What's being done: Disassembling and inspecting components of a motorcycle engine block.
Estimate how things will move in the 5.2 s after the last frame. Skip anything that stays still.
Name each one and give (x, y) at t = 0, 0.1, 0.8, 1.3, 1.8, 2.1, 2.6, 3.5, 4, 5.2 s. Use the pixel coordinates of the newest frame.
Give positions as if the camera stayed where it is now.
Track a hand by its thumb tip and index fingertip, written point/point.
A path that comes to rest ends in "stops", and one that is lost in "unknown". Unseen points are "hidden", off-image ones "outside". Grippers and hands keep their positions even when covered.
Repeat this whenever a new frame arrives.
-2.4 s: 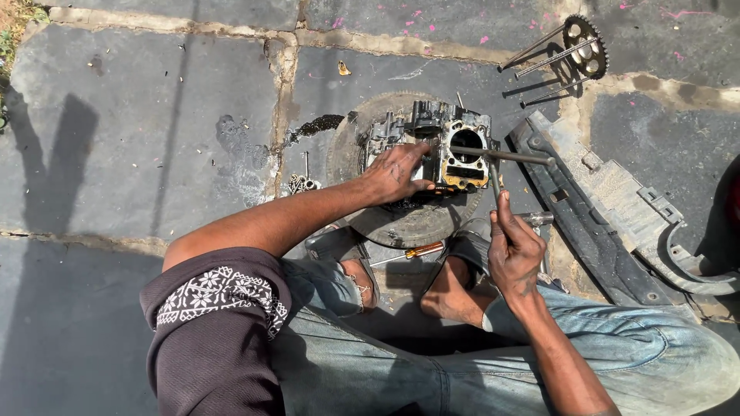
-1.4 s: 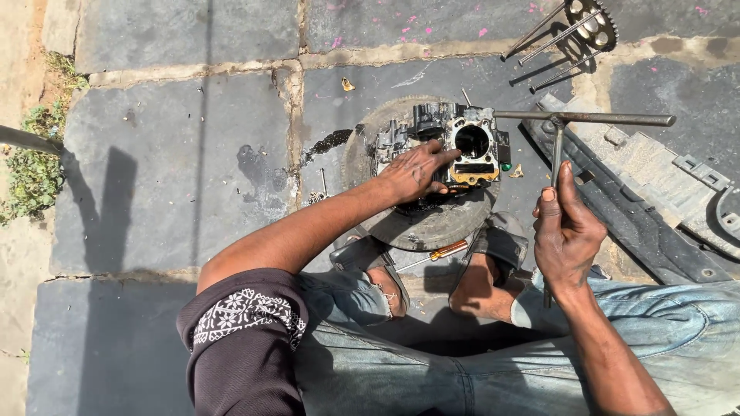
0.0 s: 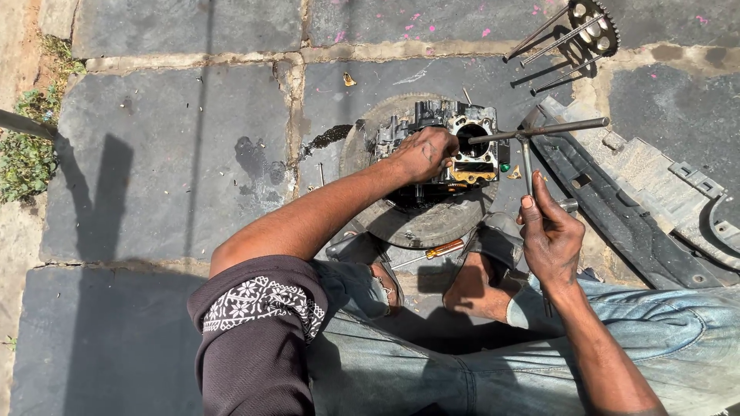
steel T-handle socket wrench: (525, 142) (523, 143) (519, 145) (495, 149) (480, 157) (479, 158) (540, 137) (535, 141) (531, 144) (492, 156)
left hand: (449, 162)/(450, 157) (449, 161)/(452, 157) (445, 168)/(444, 156) (424, 218)/(421, 213) (415, 189)/(411, 174) (418, 175)/(419, 153) (433, 183)/(452, 155) (437, 169)/(440, 160) (438, 181)/(454, 148) (434, 184)/(437, 144)
right hand: (523, 204)/(535, 178) (524, 205)/(534, 178) (519, 205)/(530, 179) (508, 206)/(516, 178) (493, 213)/(497, 185) (489, 215)/(495, 188) (522, 203)/(537, 174) (526, 205)/(541, 177) (524, 206)/(538, 180) (496, 213)/(501, 186)

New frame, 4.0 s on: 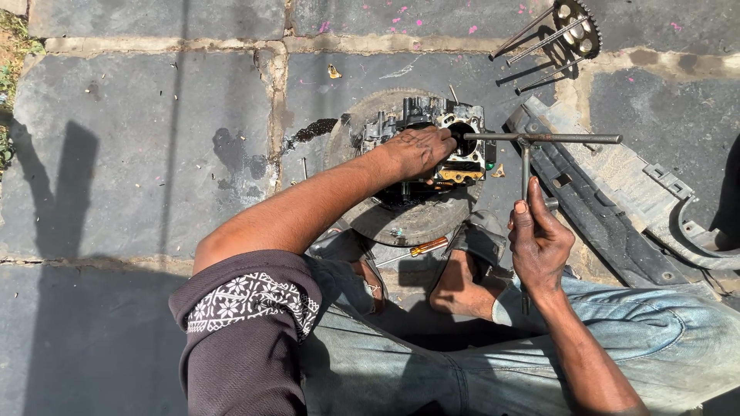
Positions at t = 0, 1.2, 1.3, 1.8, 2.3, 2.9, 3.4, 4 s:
steel T-handle socket wrench: (526, 147) (488, 157) (494, 158) (493, 152) (518, 144) (527, 143) (520, 138) (517, 139)
left hand: (431, 181)/(448, 148) (427, 184)/(431, 144) (430, 183)/(433, 142) (429, 183)/(442, 146) (433, 173)/(445, 150) (447, 160)/(463, 150) (443, 151)/(449, 146) (436, 162)/(439, 152)
right hand: (518, 208)/(532, 182) (490, 214)/(496, 188) (495, 215)/(506, 188) (493, 210)/(501, 183) (515, 204)/(527, 177) (524, 200)/(537, 172) (518, 199)/(531, 170) (515, 199)/(528, 171)

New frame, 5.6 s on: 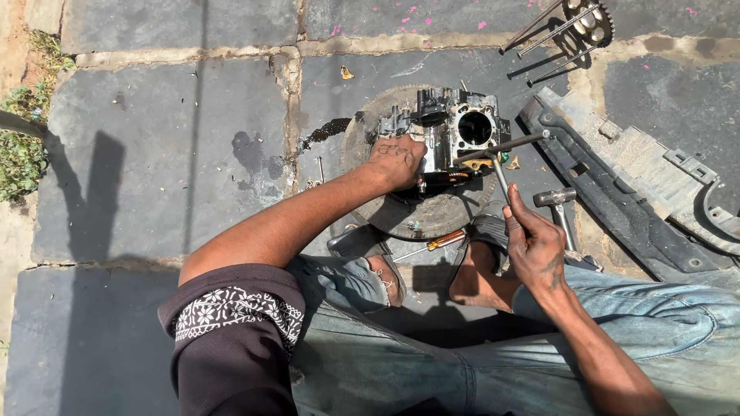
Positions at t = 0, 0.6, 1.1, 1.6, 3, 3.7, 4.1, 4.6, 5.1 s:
steel T-handle socket wrench: (495, 157) (479, 166) (513, 153) (542, 143) (519, 134) (484, 158) (487, 159) (513, 159) (492, 154)
motorcycle engine block: (439, 140) (431, 144) (435, 136) (423, 139) (423, 139) (429, 146) (429, 137) (428, 140) (430, 145)
left hand: (421, 179)/(411, 159) (418, 173)/(416, 157) (423, 160)/(419, 155) (427, 158)/(451, 161) (447, 161)/(449, 158) (430, 173)/(433, 141) (427, 170)/(433, 140) (424, 172)/(430, 143) (420, 176)/(430, 142)
right hand: (505, 215)/(512, 187) (489, 221)/(496, 192) (511, 212)/(521, 186) (532, 204)/(546, 177) (517, 196)/(526, 171) (500, 207)/(506, 181) (498, 212)/(505, 185) (505, 213)/(514, 186) (501, 210)/(509, 181)

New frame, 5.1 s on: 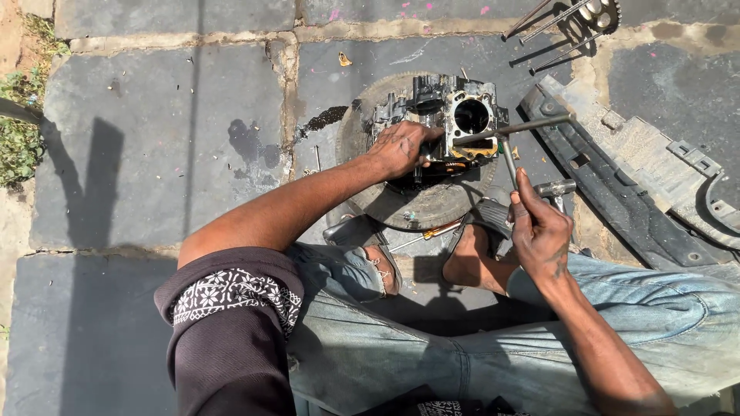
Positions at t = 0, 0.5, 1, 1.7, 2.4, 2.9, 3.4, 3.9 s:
steel T-handle socket wrench: (504, 140) (494, 152) (519, 152) (501, 150) (501, 154) (494, 158) (494, 151) (523, 128)
motorcycle engine block: (438, 128) (440, 121) (439, 115) (437, 123) (433, 130) (432, 123) (433, 120) (429, 108)
left hand: (428, 161)/(439, 125) (429, 155)/(438, 123) (429, 156)/(439, 122) (436, 155)/(441, 119) (431, 155)/(431, 130) (430, 148)/(426, 130) (435, 140)/(430, 124) (423, 174)/(427, 128)
right hand: (512, 198)/(521, 169) (513, 202)/(520, 173) (511, 211)/(520, 182) (511, 204)/(522, 175) (510, 205)/(518, 176) (504, 212)/(512, 182) (510, 203)/(524, 174) (513, 199)/(525, 170)

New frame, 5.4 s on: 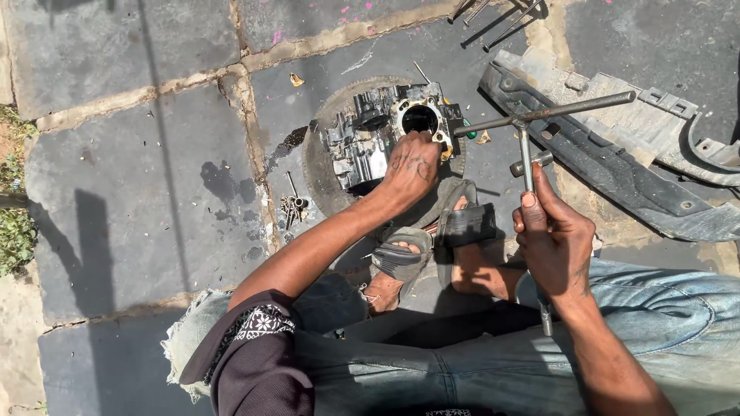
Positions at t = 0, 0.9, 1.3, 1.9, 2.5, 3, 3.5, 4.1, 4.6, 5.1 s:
steel T-handle socket wrench: (523, 129) (506, 145) (472, 154) (460, 158) (450, 160) (494, 133) (478, 140) (479, 144) (459, 159) (460, 146)
left hand: (428, 159)/(428, 156) (409, 151)/(416, 146) (418, 160)/(413, 138) (413, 171)/(410, 147) (410, 175)/(406, 153) (408, 177)/(408, 153) (407, 166)/(408, 152) (405, 157)/(407, 148) (401, 164)/(410, 138) (401, 159)/(414, 126)
right hand: (525, 201)/(532, 168) (518, 217)/(520, 182) (493, 215)/(495, 183) (473, 215)/(476, 184) (471, 220)/(470, 186) (497, 196)/(506, 165) (487, 205)/(494, 172) (487, 207)/(495, 174) (474, 217)/(478, 187) (475, 206)/(480, 175)

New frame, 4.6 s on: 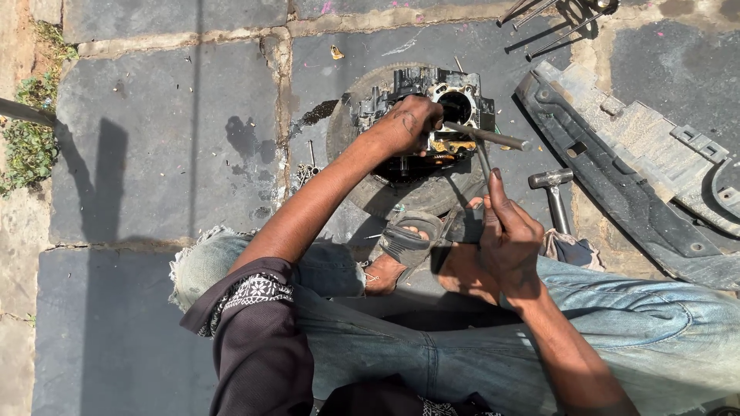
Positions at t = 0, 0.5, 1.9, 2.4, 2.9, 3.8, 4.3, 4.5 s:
steel T-handle socket wrench: (480, 143) (482, 133) (503, 128) (500, 129) (469, 141) (484, 139) (462, 145) (504, 128)
right hand: (485, 202)/(494, 172) (488, 194)/(497, 164) (501, 194)/(513, 163) (499, 194)/(511, 164) (480, 200)/(486, 168) (489, 198)/(497, 169) (472, 201)/(480, 171) (498, 194)/(513, 162)

